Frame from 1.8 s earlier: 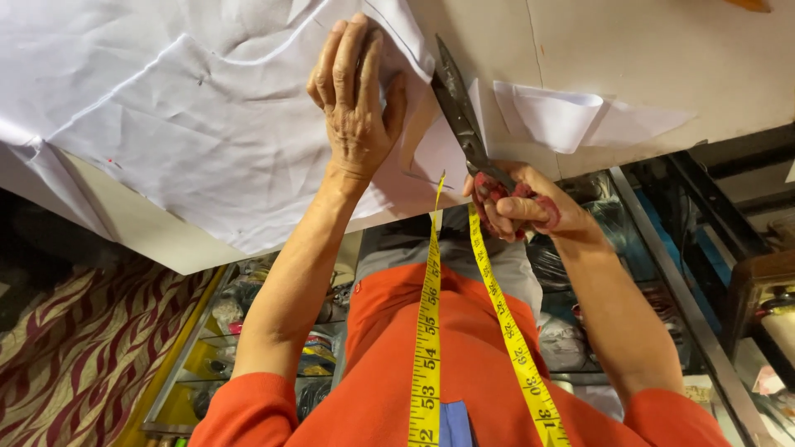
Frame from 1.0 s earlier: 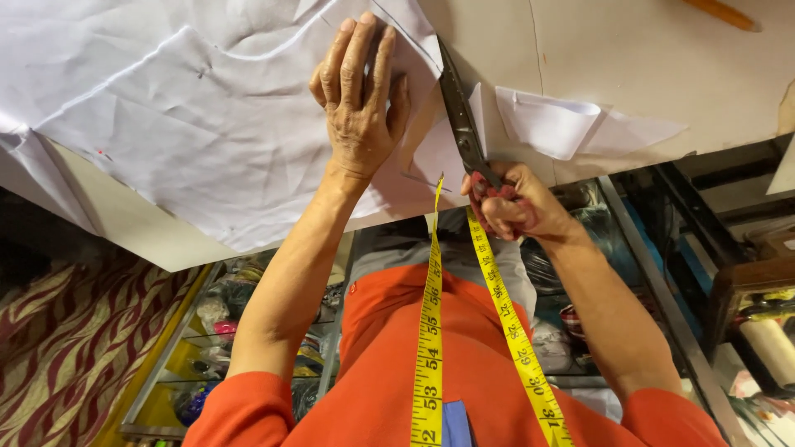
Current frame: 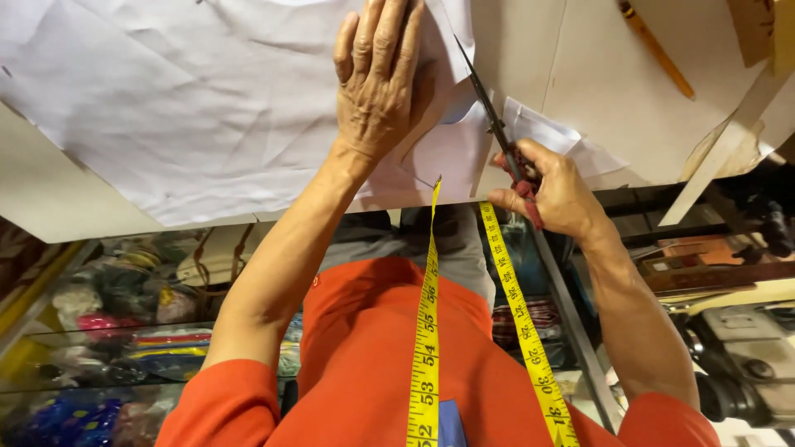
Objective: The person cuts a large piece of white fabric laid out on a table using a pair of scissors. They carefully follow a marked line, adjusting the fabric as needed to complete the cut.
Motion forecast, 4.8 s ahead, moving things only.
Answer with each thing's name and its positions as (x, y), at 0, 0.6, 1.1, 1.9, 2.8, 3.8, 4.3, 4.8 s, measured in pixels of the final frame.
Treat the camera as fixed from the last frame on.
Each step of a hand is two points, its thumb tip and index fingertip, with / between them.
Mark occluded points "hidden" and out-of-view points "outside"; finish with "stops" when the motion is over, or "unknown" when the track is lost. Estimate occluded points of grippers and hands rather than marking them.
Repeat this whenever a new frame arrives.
large scissors with red-wrapped handles: (499, 132) (499, 126) (491, 114) (485, 93) (697, 214) (681, 189) (268, 253) (77, 228)
left hand: (426, 61)/(419, 8) (420, 52)/(421, 4) (415, 48)/(421, 0) (411, 47)/outside (409, 90)/(390, 26) (184, 271)/(142, 260) (91, 277)/(74, 265) (106, 268)/(104, 258)
right hand: (489, 198)/(501, 171) (482, 190)/(508, 176) (469, 176)/(494, 158) (462, 157)/(488, 136) (650, 223)/(697, 237) (614, 211)/(668, 235) (264, 255)/(267, 255) (106, 255)/(96, 246)

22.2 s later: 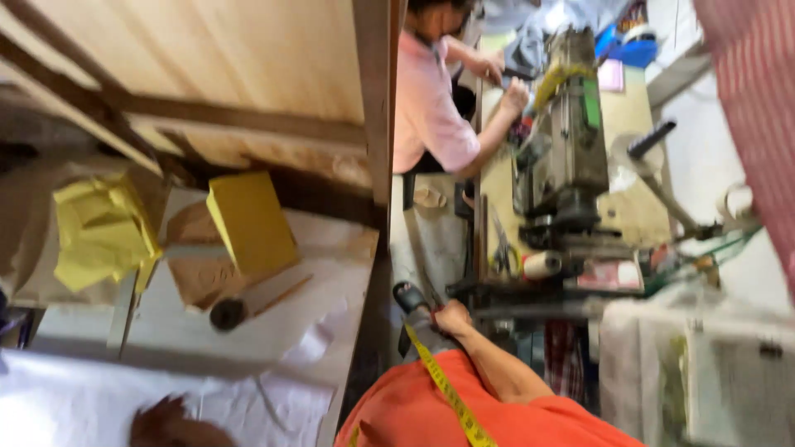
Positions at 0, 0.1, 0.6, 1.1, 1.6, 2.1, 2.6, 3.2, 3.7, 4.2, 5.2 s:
large scissors with red-wrapped handles: (435, 300) (436, 272) (435, 242) (435, 242) (433, 245) (433, 247) (436, 249) (434, 250) (434, 250) (437, 241) (478, 255)
right hand: (435, 313)/(443, 320) (435, 292)/(443, 302) (432, 251)/(447, 263) (434, 253)/(448, 262) (433, 258)/(443, 264) (431, 255)/(441, 263) (431, 254)/(441, 265) (433, 260)/(443, 267) (435, 264)/(444, 269) (432, 254)/(443, 257) (473, 271)/(473, 258)

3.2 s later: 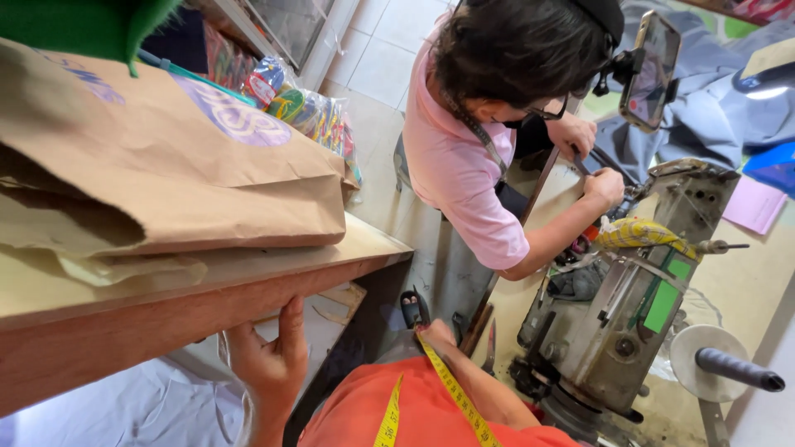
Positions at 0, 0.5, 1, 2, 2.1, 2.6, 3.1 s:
large scissors with red-wrapped handles: (425, 317) (426, 314) (433, 306) (453, 363) (425, 373) (245, 441) (149, 431)
left hand: (295, 303)/(250, 283) (298, 297)/(253, 274) (295, 310)/(265, 282) outside outside outside outside
right hand: (416, 329)/(426, 338) (419, 331)/(428, 337) (422, 318)/(432, 325) (440, 377)/(451, 358) (430, 384)/(440, 375) outside (159, 442)/(167, 432)

